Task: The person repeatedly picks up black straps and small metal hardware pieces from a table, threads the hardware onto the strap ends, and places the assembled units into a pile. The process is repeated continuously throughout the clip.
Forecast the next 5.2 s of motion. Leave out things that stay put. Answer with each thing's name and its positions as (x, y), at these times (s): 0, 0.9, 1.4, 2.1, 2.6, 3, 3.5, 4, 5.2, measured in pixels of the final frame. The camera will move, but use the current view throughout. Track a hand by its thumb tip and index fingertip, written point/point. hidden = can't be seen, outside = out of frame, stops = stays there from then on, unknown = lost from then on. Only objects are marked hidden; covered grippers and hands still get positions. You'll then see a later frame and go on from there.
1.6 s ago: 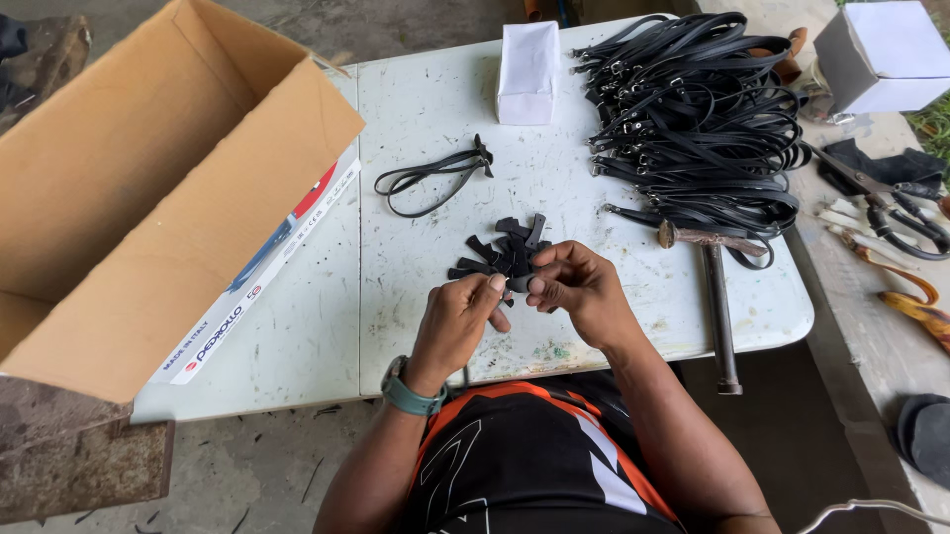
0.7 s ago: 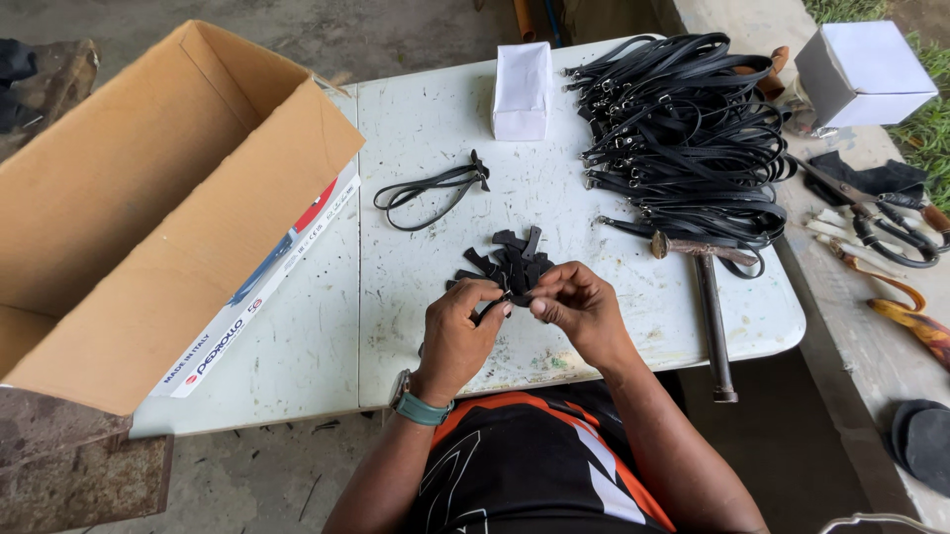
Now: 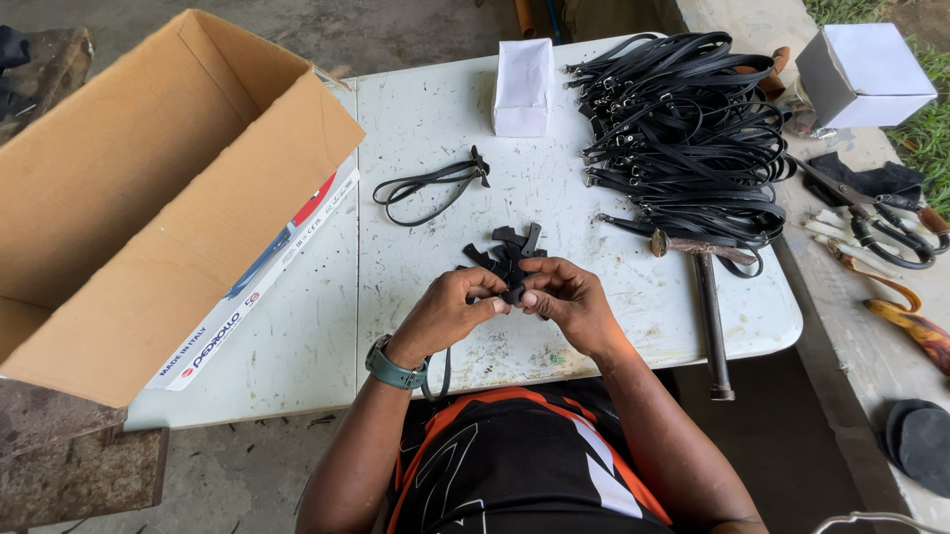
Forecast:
black looped strap with buckle: (445, 368) (464, 353) (485, 298) (411, 322) (469, 310) (481, 298) (394, 200) (431, 197) (407, 211)
small black leather tab: (514, 294) (516, 282) (534, 286) (516, 292) (530, 284) (523, 288) (480, 156) (483, 161) hidden
black looped strap with buckle: (640, 227) (640, 227) (640, 227) (640, 227) (640, 227) (640, 227) (640, 227) (626, 187) (455, 360)
left hand: (507, 306)/(504, 298) (509, 290)/(511, 282) (476, 303)/(471, 297) (512, 302)/(510, 293) (476, 321)/(479, 316) (516, 301)/(511, 289) (470, 163)/(465, 162) (444, 206)/(427, 177) (506, 289)/(506, 294)
right hand: (526, 298)/(521, 267) (527, 294)/(526, 270) (539, 287)/(548, 266) (523, 294)/(524, 285) (539, 282)/(549, 260) (529, 288)/(537, 270) (549, 285)/(551, 274) (626, 195)/(628, 186) (524, 296)/(515, 271)

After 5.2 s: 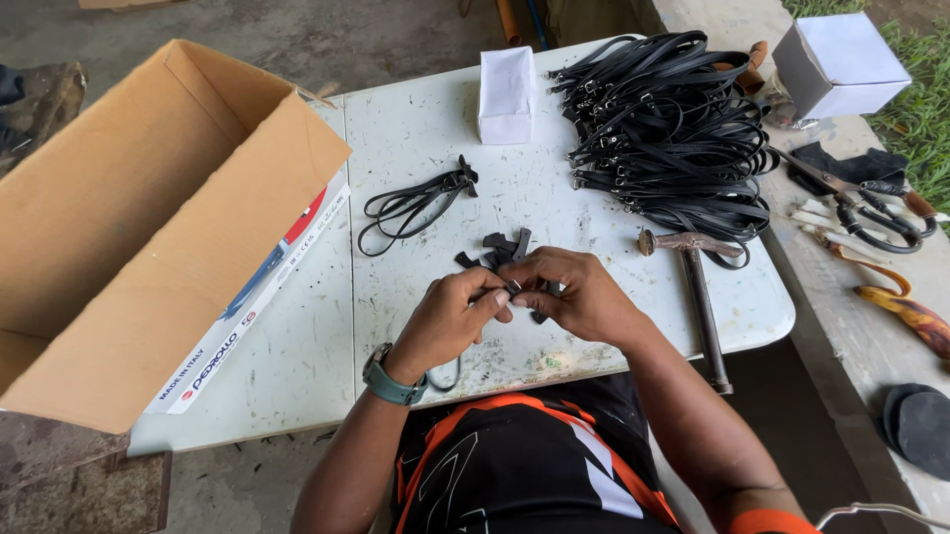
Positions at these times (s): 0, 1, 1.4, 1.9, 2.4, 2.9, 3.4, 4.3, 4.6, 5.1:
black looped strap with buckle: (454, 371) (477, 379) (474, 383) (478, 385) (477, 381) (472, 379) (478, 364) (516, 344) (520, 351) (521, 375)
small black leather tab: (582, 288) (582, 288) (582, 288) (571, 287) (592, 279) (586, 278) (515, 314) (525, 297) (527, 306) (527, 315)
left hand: (502, 296)/(502, 301) (501, 333)/(503, 336) (490, 327)/(493, 334) (493, 327)/(497, 335) (489, 325)/(492, 333) (486, 325)/(490, 328) (486, 310)/(487, 307) (508, 313)/(502, 292) (513, 324)/(513, 299) (520, 326)/(524, 307)
right hand: (520, 302)/(509, 278) (515, 332)/(510, 324) (601, 295)/(599, 284) (580, 299)/(583, 284) (633, 263)/(620, 251) (585, 281)/(591, 274) (518, 323)/(521, 319) (525, 318)/(537, 313) (527, 325)/(542, 323) (533, 331)/(551, 323)

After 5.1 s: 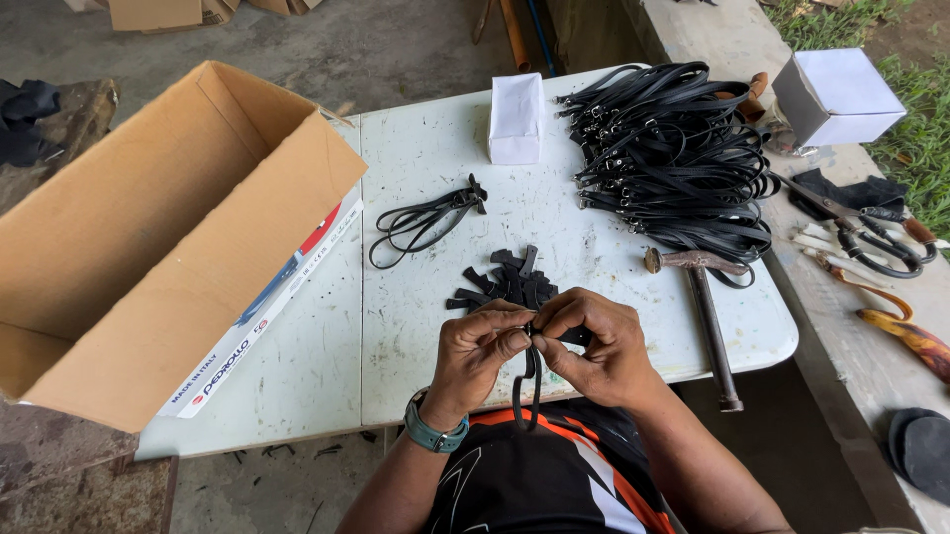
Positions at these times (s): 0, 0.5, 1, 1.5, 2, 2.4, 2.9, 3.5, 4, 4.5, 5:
black looped strap with buckle: (527, 384) (548, 385) (547, 383) (540, 410) (524, 410) (529, 404) (488, 324) (402, 244) (417, 239) stops
small black leather tab: (533, 329) (536, 334) (540, 338) (537, 355) (520, 346) (522, 350) (516, 315) (475, 208) (473, 199) hidden hidden
black looped strap with buckle: hidden hidden hidden hidden hidden hidden hidden hidden hidden (632, 162) (585, 221)
left hand: (526, 339)/(530, 321) (527, 341)/(531, 322) (533, 350)/(531, 325) (540, 369)/(540, 344) (531, 359)/(529, 334) (526, 361)/(526, 337) (498, 323)/(500, 313) (466, 220)/(464, 212) (461, 285)/(451, 272) (467, 299)/(461, 288) (570, 242)/(552, 214)
right hand: (538, 343)/(556, 336) (541, 349)/(562, 345) (551, 355)/(557, 343) (553, 372)/(556, 363) (542, 364)/(547, 353) (541, 369)/(553, 343) (524, 334)/(535, 317) (537, 340)/(538, 320) (627, 183)/(627, 169) (635, 151)/(641, 142) (612, 177)/(606, 167)

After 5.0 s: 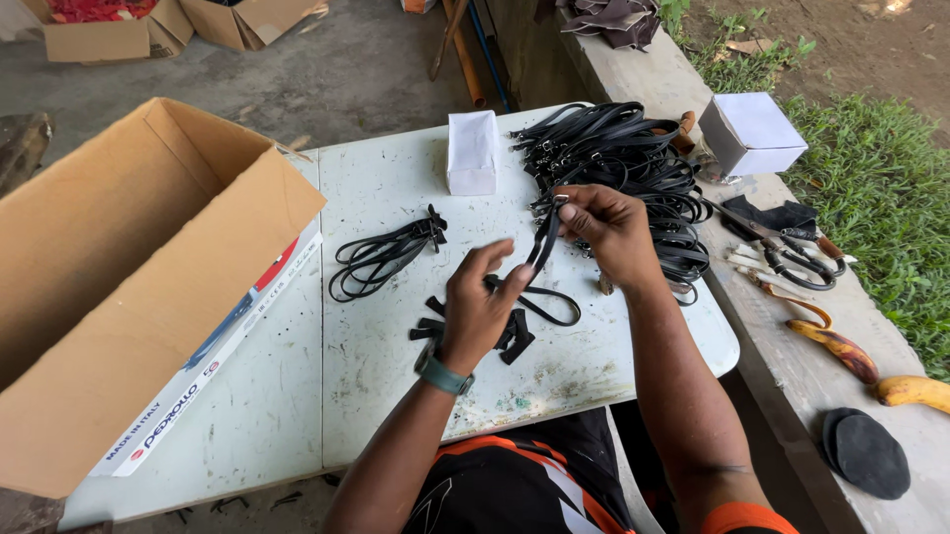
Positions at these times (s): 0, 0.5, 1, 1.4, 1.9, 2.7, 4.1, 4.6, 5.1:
black looped strap with buckle: (540, 249) (415, 347) (409, 381) (415, 381) (428, 381) (443, 373) (459, 345) (462, 364) (470, 402)
small black leather tab: hidden hidden hidden (496, 327) (485, 327) (477, 332) (504, 343) (505, 358) (500, 358)
left hand: (527, 270)/(509, 242) (432, 311)/(430, 304) (419, 346)/(420, 331) (428, 344)/(430, 332) (444, 337)/(444, 328) (467, 324)/(459, 323) (480, 345)/(481, 339) (488, 368)/(485, 351) (491, 370)/(488, 356)
right hand: (564, 208)/(558, 198) (550, 323)/(539, 300) (523, 310)/(527, 301) (489, 342)/(492, 316) (501, 334)/(503, 320) (479, 345)/(488, 334) (496, 346)/(514, 339) (500, 366)/(516, 355) (501, 365)/(520, 359)

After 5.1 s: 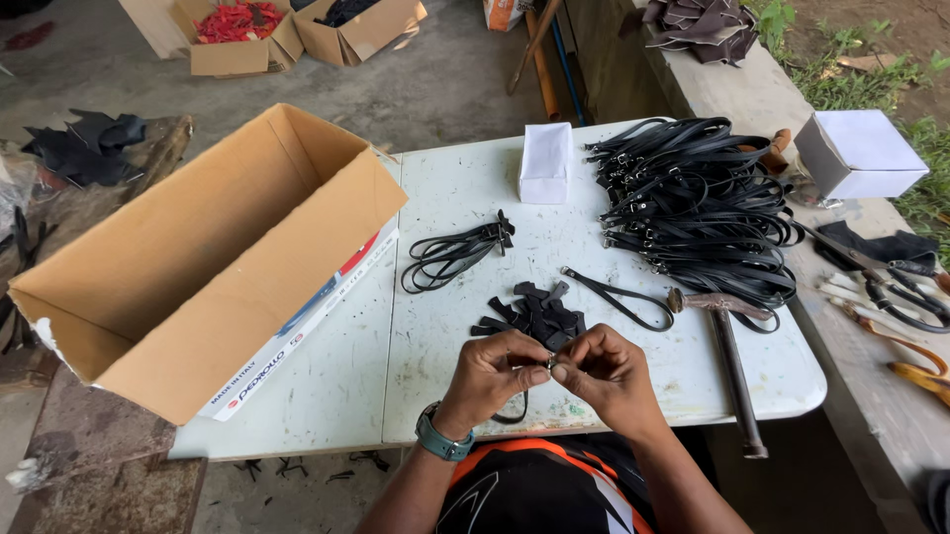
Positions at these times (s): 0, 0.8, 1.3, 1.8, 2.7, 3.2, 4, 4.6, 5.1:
black looped strap with buckle: (522, 400) (495, 409) (471, 415) (473, 410) (515, 400) (500, 414) (511, 400) (518, 408) (517, 416)
small black leather tab: (555, 360) (554, 342) (601, 322) (602, 324) (564, 338) (553, 355) (548, 342) (559, 364) (562, 376)
left hand: (546, 372)/(544, 357) (514, 352)/(520, 348) (492, 356)/(499, 354) (490, 355)/(498, 354) (539, 348)/(533, 332) (536, 353)/(532, 345) (520, 344)/(526, 334) (537, 372)/(534, 355) (545, 389)/(546, 374)
right hand: (556, 368)/(575, 364) (560, 346)/(565, 343) (609, 326)/(610, 323) (646, 305)/(610, 304) (577, 340)/(573, 327) (561, 350)/(553, 354) (552, 352)/(558, 347) (553, 370)/(564, 373) (555, 386)/(564, 379)

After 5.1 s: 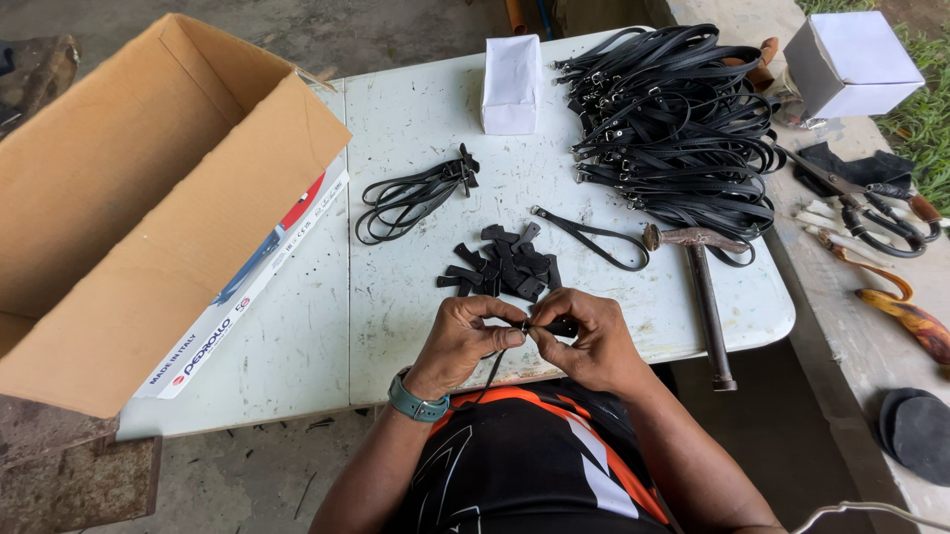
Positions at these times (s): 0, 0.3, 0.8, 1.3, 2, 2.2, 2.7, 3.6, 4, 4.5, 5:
black looped strap with buckle: (494, 369) (509, 366) (525, 366) (471, 344) (456, 321) (455, 320) (454, 324) (458, 331) (447, 350) (364, 227) (369, 237)
black looped strap with buckle: (595, 239) (595, 239) (595, 239) (595, 239) (595, 239) (595, 239) (595, 239) (595, 239) (595, 239) (595, 239) (575, 229)
small black leather tab: (540, 325) (541, 317) (526, 323) (468, 288) (440, 271) (440, 270) (434, 274) (485, 285) (498, 272) (442, 189) (457, 188)
left hand: (522, 338)/(524, 323) (529, 328)/(529, 306) (526, 343)/(524, 323) (475, 299)/(473, 282) (445, 282)/(446, 271) (443, 281)/(444, 268) (438, 285)/(439, 274) (483, 287)/(478, 268) (485, 296)/(489, 266) (430, 196)/(425, 182) (422, 228)/(410, 194)
right hand: (534, 336)/(543, 328) (538, 328)/(546, 318) (539, 334)/(542, 329) (505, 211)/(515, 204) (466, 154)/(470, 142) (464, 160)/(466, 148) (471, 155)/(476, 138) (497, 311)/(504, 291) (524, 261)/(519, 257) (554, 297)/(553, 291) (574, 230)/(574, 217)

